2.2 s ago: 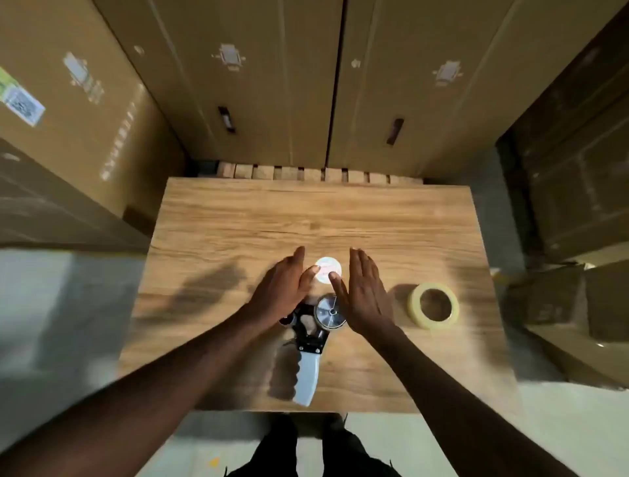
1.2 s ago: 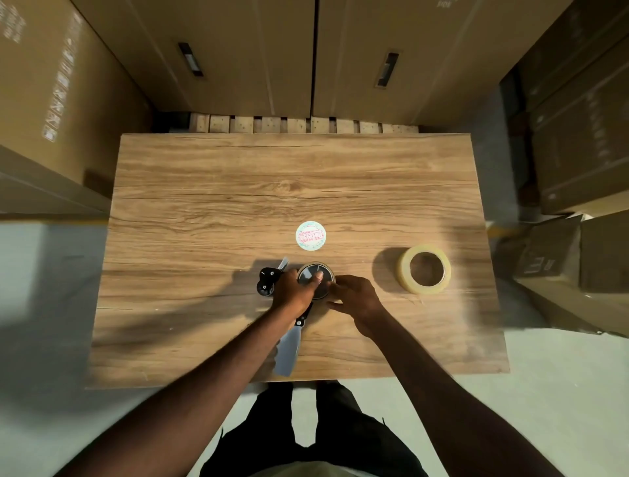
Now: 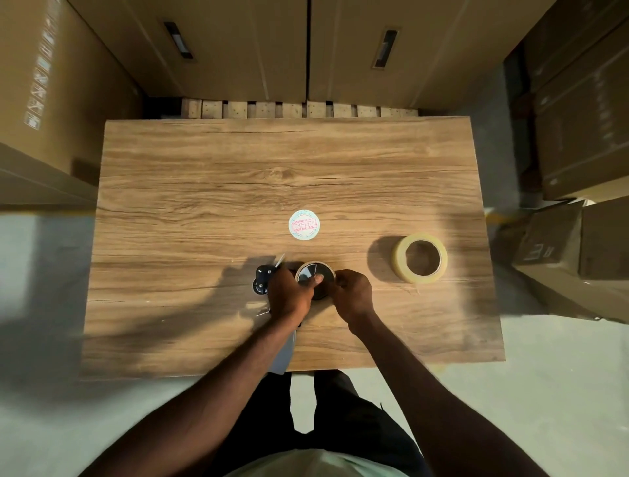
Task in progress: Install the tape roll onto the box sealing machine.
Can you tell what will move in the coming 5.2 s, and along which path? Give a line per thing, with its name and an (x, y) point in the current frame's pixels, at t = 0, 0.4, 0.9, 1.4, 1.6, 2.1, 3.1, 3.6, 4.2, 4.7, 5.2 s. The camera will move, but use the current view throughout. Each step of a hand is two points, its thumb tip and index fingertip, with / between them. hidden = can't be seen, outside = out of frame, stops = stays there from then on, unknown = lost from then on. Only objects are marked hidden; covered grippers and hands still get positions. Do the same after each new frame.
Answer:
empty cardboard tape core: (316, 279) (316, 285) (315, 283) (343, 240) (361, 202) (366, 191) stops
roll of clear yellowish tape: (420, 259) (420, 259) (420, 259) (420, 259) (420, 259) (420, 259) (365, 260) (313, 268) (298, 274) (305, 278) (306, 282)
left hand: (323, 273)/(302, 283) (321, 275)/(297, 277) (308, 281)/(294, 280) (330, 235)/(324, 231) (352, 176)/(352, 206) (328, 139)/(343, 176) (253, 215)/(293, 241) (259, 228)/(296, 260) (291, 263)/(289, 258) (300, 258)/(298, 251) (301, 261)/(300, 250)
right hand: (325, 282)/(327, 290) (327, 283)/(331, 281) (329, 279)/(323, 283) (357, 236)/(360, 238) (379, 184)/(376, 205) (434, 152)/(380, 194) (348, 284)/(373, 241) (305, 286)/(324, 240) (309, 264)/(315, 255) (328, 278)/(325, 271) (329, 282)/(332, 277)

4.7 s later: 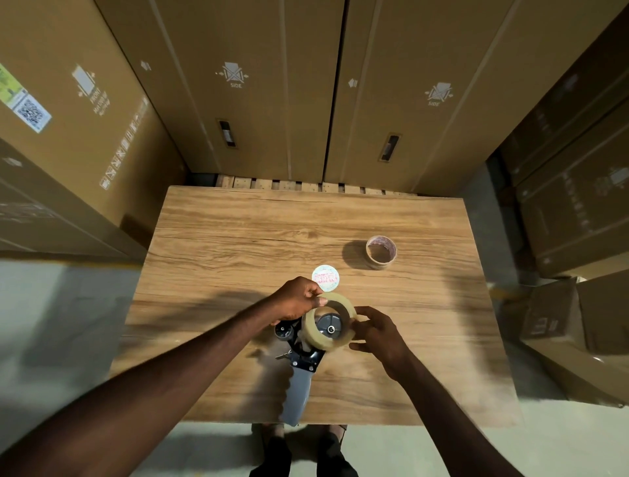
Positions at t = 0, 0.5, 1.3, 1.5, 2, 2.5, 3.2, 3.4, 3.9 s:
left hand: (325, 302)/(323, 298) (325, 307)/(324, 298) (322, 309)/(318, 304) (320, 309)/(312, 313) (320, 309)/(317, 308) (308, 359)/(325, 300) (312, 352)/(333, 295) stops
right hand: (351, 322)/(347, 316) (351, 326)/(352, 323) (351, 329)/(353, 327) (353, 331)/(354, 332) (354, 327)/(356, 336) (340, 355)/(360, 315) (340, 363)/(351, 308) stops

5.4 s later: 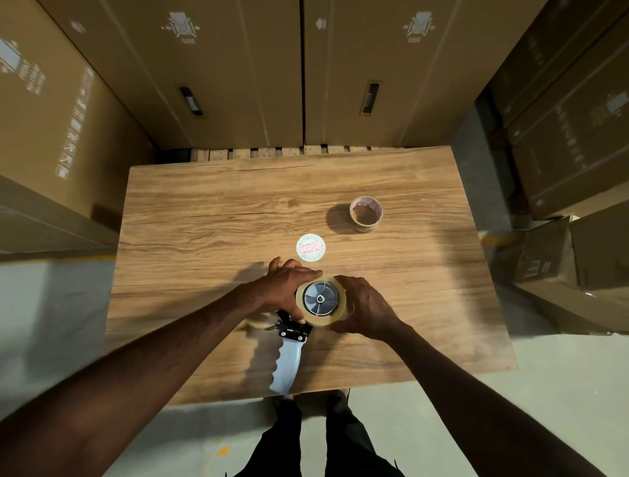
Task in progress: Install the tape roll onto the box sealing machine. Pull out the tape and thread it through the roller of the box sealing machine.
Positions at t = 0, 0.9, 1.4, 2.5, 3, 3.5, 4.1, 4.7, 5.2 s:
tape dispenser gun with grey handle: (295, 328) (295, 328) (295, 327) (307, 319) (321, 304) (326, 302) (336, 291) (342, 287) (337, 283)
roll of clear yellowish tape: (321, 300) (320, 301) (321, 300) (330, 294) (341, 280) (347, 276) (357, 266) (363, 262) (359, 258)
left hand: (303, 321)/(320, 271) (265, 319)/(253, 290) (289, 321)/(282, 284) (286, 307)/(288, 260) (310, 287)/(313, 240) (319, 280)/(317, 236) (318, 262)/(327, 225) (332, 258)/(327, 200) (324, 261)/(337, 226)
right hand: (330, 332)/(334, 280) (326, 335)/(339, 280) (326, 332)/(341, 280) (286, 358)/(289, 352) (294, 342)/(299, 339) (297, 344)/(305, 330) (305, 332)/(310, 317) (310, 331)/(319, 320) (307, 327)/(318, 311)

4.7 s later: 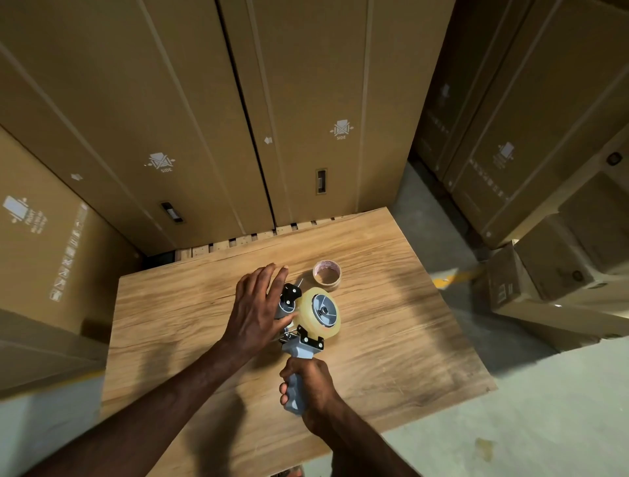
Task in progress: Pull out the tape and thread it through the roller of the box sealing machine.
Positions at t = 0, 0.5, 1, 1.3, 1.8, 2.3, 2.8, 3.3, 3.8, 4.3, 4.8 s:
roll of clear yellowish tape: (318, 313) (318, 311) (316, 310) (315, 312) (324, 313) (314, 304) (313, 306) (309, 313) (305, 323) (304, 323) (300, 317)
left hand: (295, 316)/(281, 270) (289, 320)/(293, 288) (291, 313)/(288, 310) (292, 316)/(287, 317) (295, 322)/(292, 324) (279, 313)/(271, 313) (286, 311)/(267, 261) (279, 321)/(276, 313) (268, 318)/(268, 327) (282, 342)/(273, 316) (279, 333)/(248, 279)
right hand: (283, 384)/(292, 373) (283, 382)/(292, 367) (280, 379)/(288, 366) (279, 381)/(287, 368) (292, 380)/(298, 368) (294, 370)/(302, 366) (299, 367)/(296, 360) (301, 376)/(299, 368) (297, 383)/(297, 377) (298, 385)/(297, 379) (300, 383)/(302, 375)

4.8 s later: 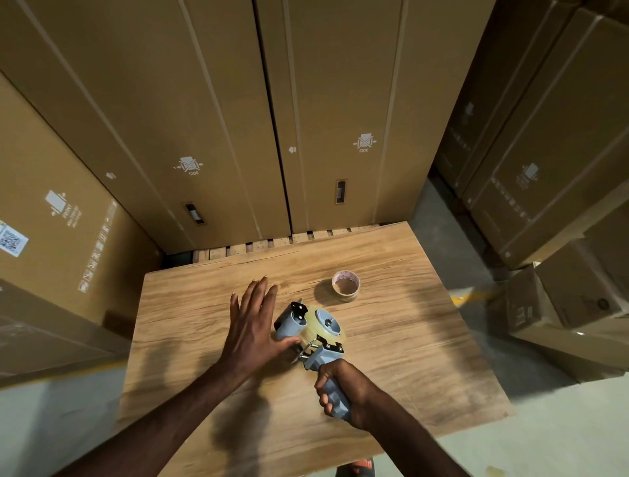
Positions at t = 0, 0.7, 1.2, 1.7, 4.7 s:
tape dispenser gun with grey handle: (318, 345) (314, 349) (316, 343) (312, 342) (295, 373)
roll of clear yellowish tape: (322, 326) (319, 331) (319, 321) (318, 319) (298, 354)
left hand: (302, 340)/(273, 285) (292, 342)/(286, 325) (288, 343)/(284, 322) (287, 340)/(272, 297) (259, 304)/(276, 349)
right hand: (320, 392)/(322, 383) (313, 391)/(314, 384) (300, 362)/(307, 380) (300, 348)/(303, 377) (310, 383)/(305, 351)

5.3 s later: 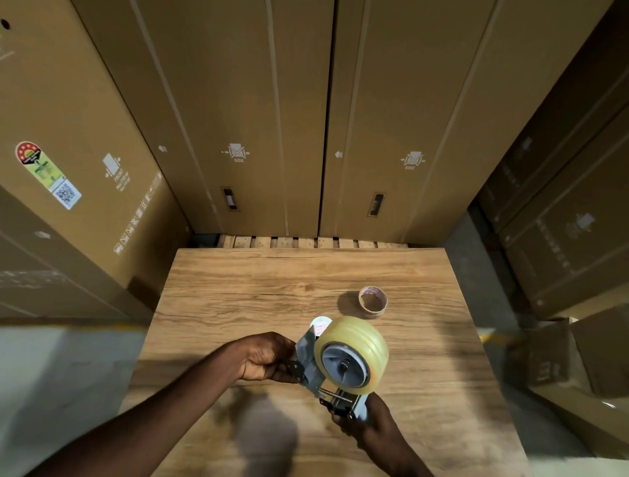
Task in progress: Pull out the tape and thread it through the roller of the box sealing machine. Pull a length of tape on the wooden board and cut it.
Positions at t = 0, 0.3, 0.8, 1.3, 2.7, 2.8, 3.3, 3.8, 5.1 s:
tape dispenser gun with grey handle: (333, 385) (334, 387) (332, 391) (323, 371) (316, 372) (322, 377) (313, 364) (308, 325) (320, 371)
roll of clear yellowish tape: (351, 356) (348, 361) (343, 365) (329, 346) (315, 351) (320, 356) (310, 343) (314, 299) (319, 349)
left hand: (295, 362)/(306, 363) (291, 357)/(300, 363) (290, 356)/(301, 361) (267, 345)/(281, 343) (284, 374)/(268, 344) (284, 374)/(269, 345) (284, 373)/(269, 343) (284, 371)/(269, 344) (287, 373)/(283, 342)
right hand: (340, 419)/(340, 401) (339, 413)/(347, 388) (345, 419)/(348, 389) (334, 403)/(331, 375) (334, 400)/(331, 396) (341, 405)/(335, 405) (327, 389)/(327, 382) (312, 352)/(315, 356) (337, 398)/(334, 398)

